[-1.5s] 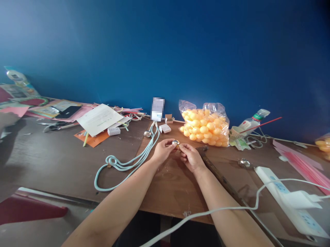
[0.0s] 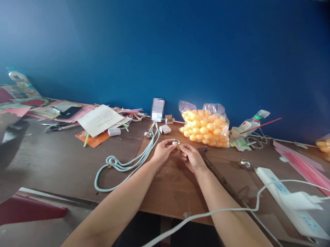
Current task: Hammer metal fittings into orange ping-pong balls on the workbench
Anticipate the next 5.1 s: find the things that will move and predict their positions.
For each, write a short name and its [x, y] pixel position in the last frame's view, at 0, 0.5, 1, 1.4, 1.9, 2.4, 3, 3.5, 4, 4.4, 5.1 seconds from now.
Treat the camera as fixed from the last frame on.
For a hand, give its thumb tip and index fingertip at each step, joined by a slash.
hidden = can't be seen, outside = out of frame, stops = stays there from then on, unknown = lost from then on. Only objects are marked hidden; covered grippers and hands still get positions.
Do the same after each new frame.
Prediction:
left hand: [178, 143]/[176, 140] [178, 143]/[177, 141] [179, 143]/[177, 141] [179, 143]/[178, 141] [178, 143]/[177, 141] [178, 144]/[176, 141] [178, 143]/[177, 141] [178, 144]/[177, 142] [176, 143]/[178, 142] [175, 143]/[178, 143] [172, 139]/[172, 138]

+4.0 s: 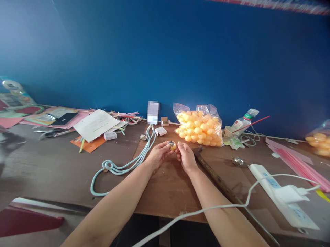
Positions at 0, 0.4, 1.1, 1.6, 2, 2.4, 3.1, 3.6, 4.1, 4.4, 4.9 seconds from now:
orange ping-pong ball with metal cap: [173, 145] [173, 146] [169, 143] [159, 140] [160, 140] [162, 140] [167, 143] [168, 145] stops
left hand: [171, 144]/[172, 143] [170, 144]/[172, 144] [166, 140]/[167, 139] [158, 137]/[158, 136] [159, 137]/[159, 136] [159, 138]/[161, 138] [164, 142]/[166, 141] stops
right hand: [178, 142]/[177, 147] [177, 142]/[177, 146] [176, 144]/[176, 145] [173, 143]/[172, 143] [168, 146]/[168, 147] [169, 144]/[171, 145] [173, 145]/[174, 146] [173, 144]/[174, 146] [173, 144]/[174, 145] [173, 145]/[174, 145] [175, 143]/[177, 144]

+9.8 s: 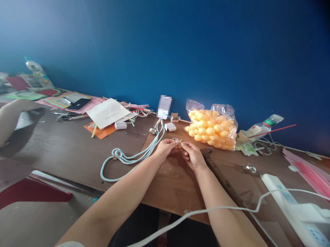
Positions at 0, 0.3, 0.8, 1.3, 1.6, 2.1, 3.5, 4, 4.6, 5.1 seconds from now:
claw hammer with wooden handle: [227, 185] [227, 185] [227, 185] [227, 185] [227, 185] [227, 185] [227, 185] [227, 185] [227, 185] [223, 180]
right hand: [182, 143]/[182, 144] [182, 143]/[183, 144] [181, 144]/[183, 145] [181, 144]/[182, 145] [180, 144]/[182, 146] [180, 144]/[183, 147] [182, 141]/[183, 145] [181, 141]/[183, 143] [195, 137]/[196, 138] [211, 169]/[215, 169]

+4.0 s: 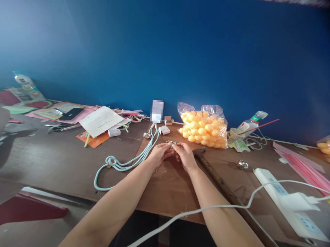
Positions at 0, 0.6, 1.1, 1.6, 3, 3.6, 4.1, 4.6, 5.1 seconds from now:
orange ping-pong ball with metal cap: [171, 145] [172, 143] [172, 144] [172, 146] [165, 143] [164, 141] [165, 141] [166, 141] [170, 142]
claw hammer with wooden handle: [220, 181] [220, 181] [216, 179] [199, 191] [199, 172] [217, 180] [221, 178] stops
left hand: [172, 143]/[173, 144] [169, 142]/[171, 141] [169, 143]/[171, 142] [170, 143]/[171, 143] [165, 139]/[166, 140] [165, 138]/[165, 139] [166, 139]/[166, 138] [167, 138]/[167, 138] [168, 140]/[170, 140]
right hand: [174, 143]/[176, 145] [187, 138]/[188, 139] [206, 168]/[210, 168] [188, 159]/[185, 163] [191, 160]/[193, 166] [196, 153]/[195, 150] [177, 141]/[176, 142] stops

